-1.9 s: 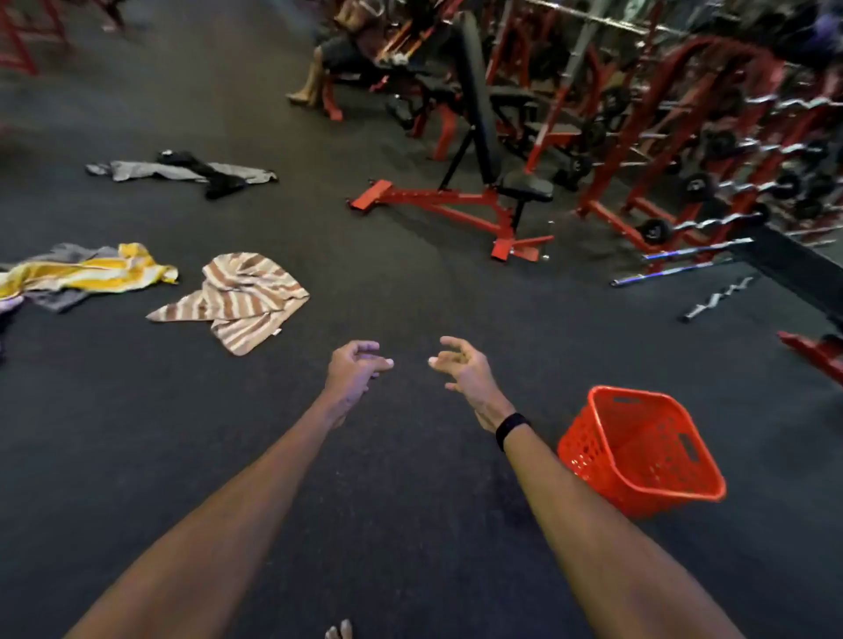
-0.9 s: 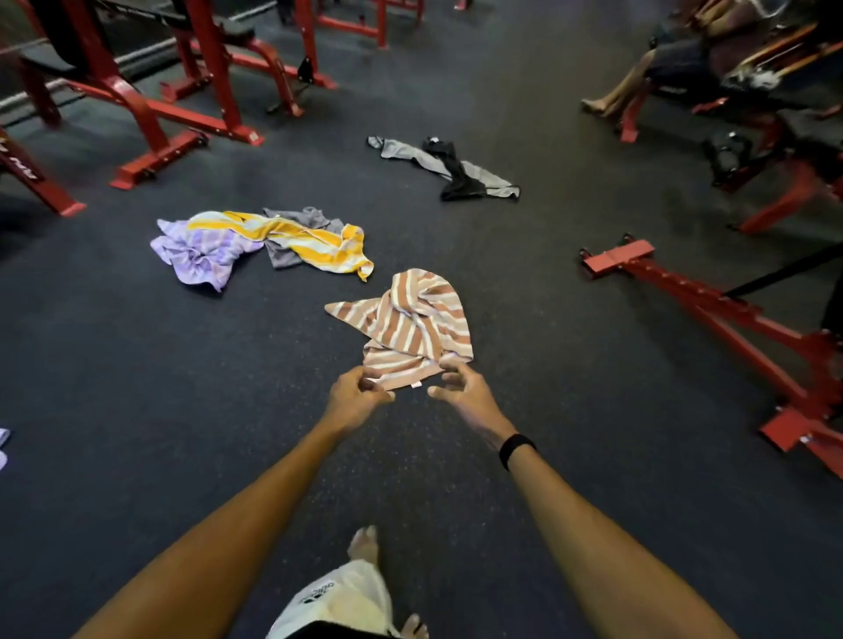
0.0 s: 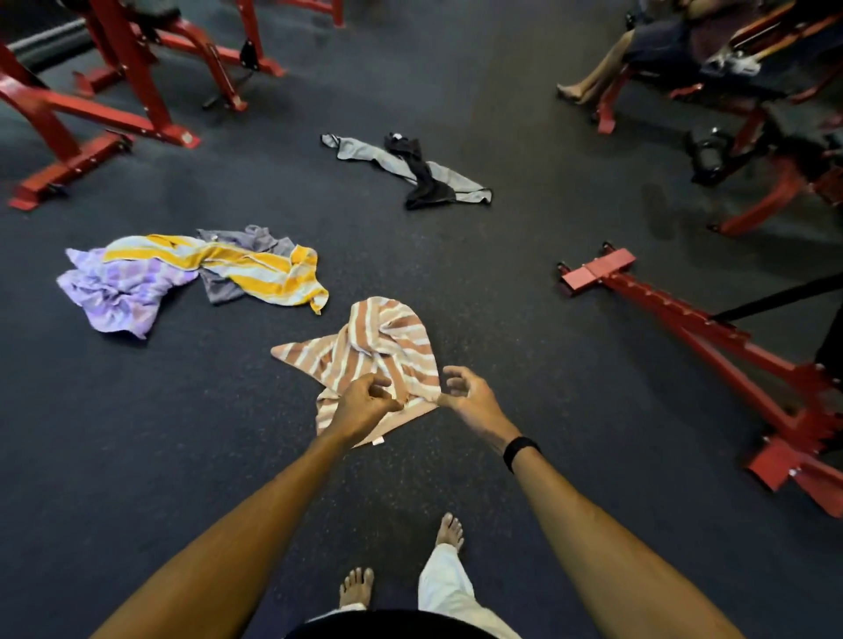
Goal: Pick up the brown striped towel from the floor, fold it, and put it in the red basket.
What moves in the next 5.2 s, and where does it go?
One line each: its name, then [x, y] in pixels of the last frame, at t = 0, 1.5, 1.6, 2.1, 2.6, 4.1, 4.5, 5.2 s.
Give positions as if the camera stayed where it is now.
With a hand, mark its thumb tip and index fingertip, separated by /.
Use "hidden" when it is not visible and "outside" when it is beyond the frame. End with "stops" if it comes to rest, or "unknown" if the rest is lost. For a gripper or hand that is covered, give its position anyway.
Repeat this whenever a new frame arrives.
brown and white striped towel: [371, 358] [371, 358] [371, 358] [376, 359] [362, 313] [297, 276] [243, 242] [253, 332]
left hand: [399, 404]/[390, 384] [379, 377]/[370, 376] [380, 388]/[373, 388] [380, 401]/[373, 401] [363, 334]/[343, 322] [269, 200]/[204, 183] [270, 257]/[263, 264] [225, 206]/[197, 199]
right hand: [433, 396]/[440, 372] [389, 370]/[389, 363] [389, 379]/[392, 372] [400, 388]/[400, 385] [366, 302]/[366, 301] [246, 154]/[250, 148] [213, 77]/[215, 61] [242, 263]/[176, 196]

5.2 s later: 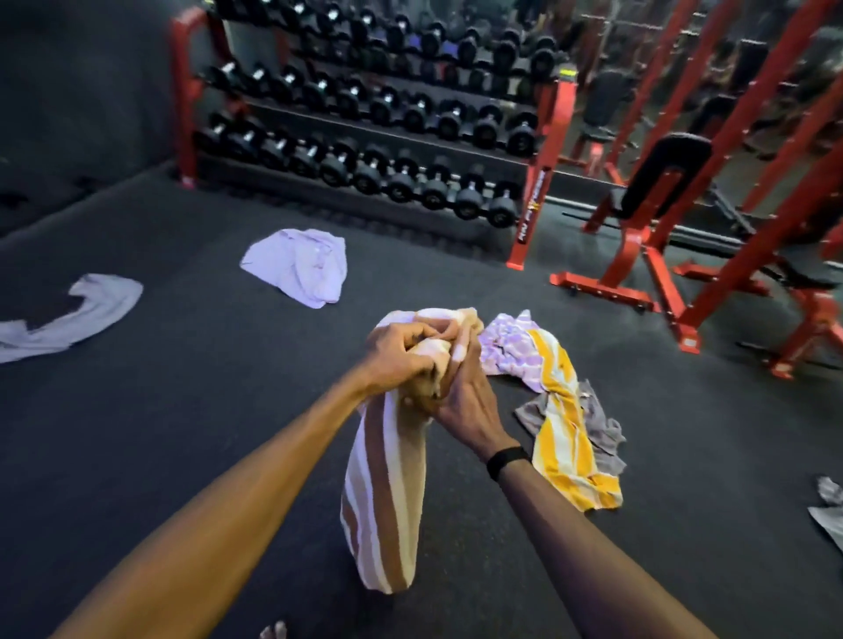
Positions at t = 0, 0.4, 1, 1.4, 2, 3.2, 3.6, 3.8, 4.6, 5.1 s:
brown and white striped towel: [395, 435] [275, 379] [84, 375] outside outside outside outside outside hidden hidden
left hand: [428, 360]/[441, 341] [264, 429]/[208, 374] outside outside outside outside outside unknown
right hand: [402, 396]/[450, 329] [246, 325]/[272, 277] [114, 300]/[103, 256] outside outside outside outside unknown

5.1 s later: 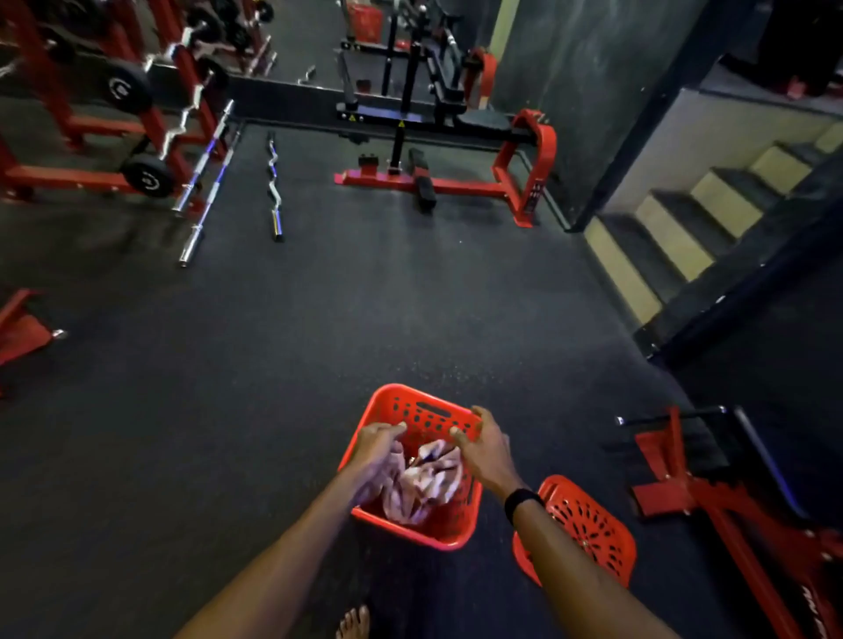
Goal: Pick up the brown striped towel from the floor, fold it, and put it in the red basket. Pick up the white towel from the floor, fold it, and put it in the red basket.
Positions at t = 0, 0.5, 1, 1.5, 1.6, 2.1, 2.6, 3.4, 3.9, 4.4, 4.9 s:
left hand: [404, 426]/[404, 433] [569, 554]/[565, 538] outside unknown
right hand: [459, 432]/[470, 411] [605, 576]/[624, 559] outside unknown

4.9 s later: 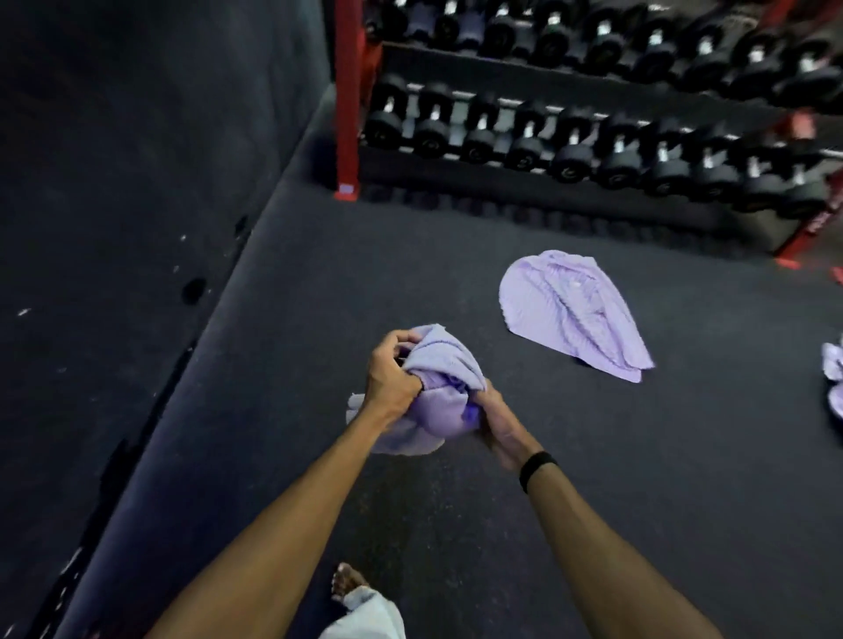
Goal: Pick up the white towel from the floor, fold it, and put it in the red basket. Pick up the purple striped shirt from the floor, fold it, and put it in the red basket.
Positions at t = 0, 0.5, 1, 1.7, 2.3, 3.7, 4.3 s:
white towel: [432, 389] [753, 522] outside hidden hidden hidden hidden
left hand: [431, 368]/[435, 346] [759, 486]/[761, 456] outside unknown
right hand: [466, 393]/[457, 382] outside/[792, 511] outside unknown

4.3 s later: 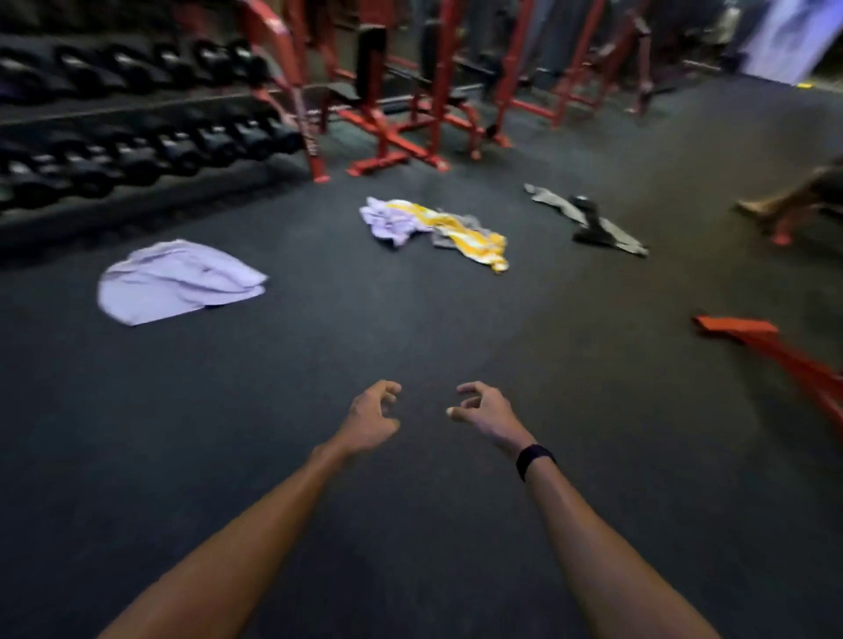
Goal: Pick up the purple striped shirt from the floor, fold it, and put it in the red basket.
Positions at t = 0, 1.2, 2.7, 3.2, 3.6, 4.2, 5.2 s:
lilac thin-striped shirt-like cloth: [178, 281] [178, 281] [178, 281] [178, 281] [172, 279] [167, 214] [261, 122]
left hand: [392, 423]/[398, 393] outside [101, 187]/[94, 187] [167, 263]/[156, 250] [182, 285]/[174, 278] [169, 208]/[169, 212] [253, 110]/[256, 105]
right hand: [448, 415]/[458, 398] [60, 229]/[74, 215] [121, 171]/[138, 173] [166, 238]/[179, 238] [186, 273]/[199, 269] [165, 208]/[183, 207] [288, 128]/[297, 130]

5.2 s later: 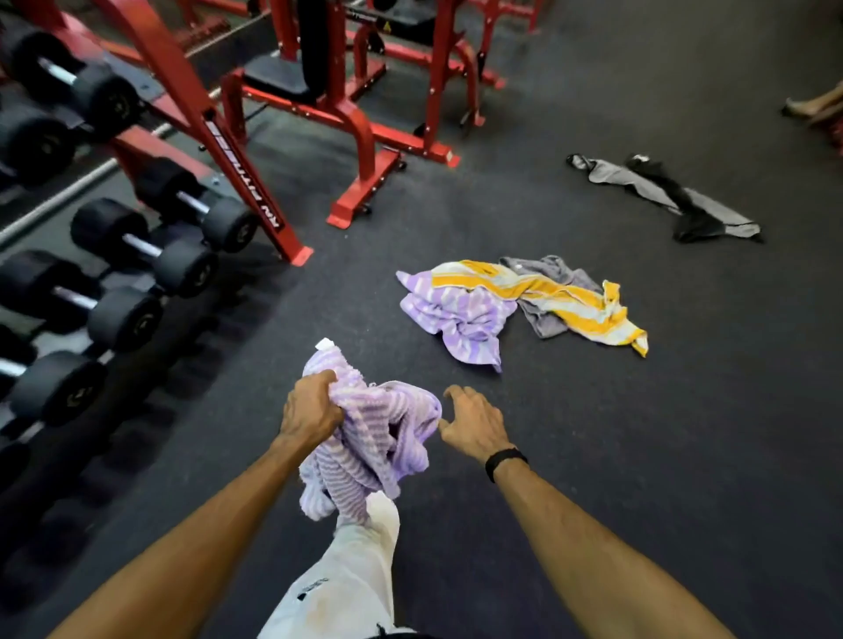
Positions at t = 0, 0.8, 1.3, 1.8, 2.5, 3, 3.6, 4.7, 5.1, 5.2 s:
lilac thin-striped shirt-like cloth: [362, 435] [428, 242] [425, 270] [412, 308] [465, 212] [552, 182] outside outside hidden hidden
purple towel with wide white stripes: [458, 318] [458, 318] [458, 318] [464, 312] [515, 236] [586, 242] outside outside hidden hidden
left hand: [331, 414]/[334, 400] [424, 226]/[424, 223] [420, 272]/[419, 267] [420, 300]/[414, 300] [460, 198]/[461, 204] [580, 175]/[586, 181] outside unknown
right hand: [440, 422]/[450, 400] [482, 249]/[501, 239] [467, 281]/[480, 271] [459, 322]/[461, 310] [520, 232]/[527, 225] [600, 230]/[624, 226] outside unknown

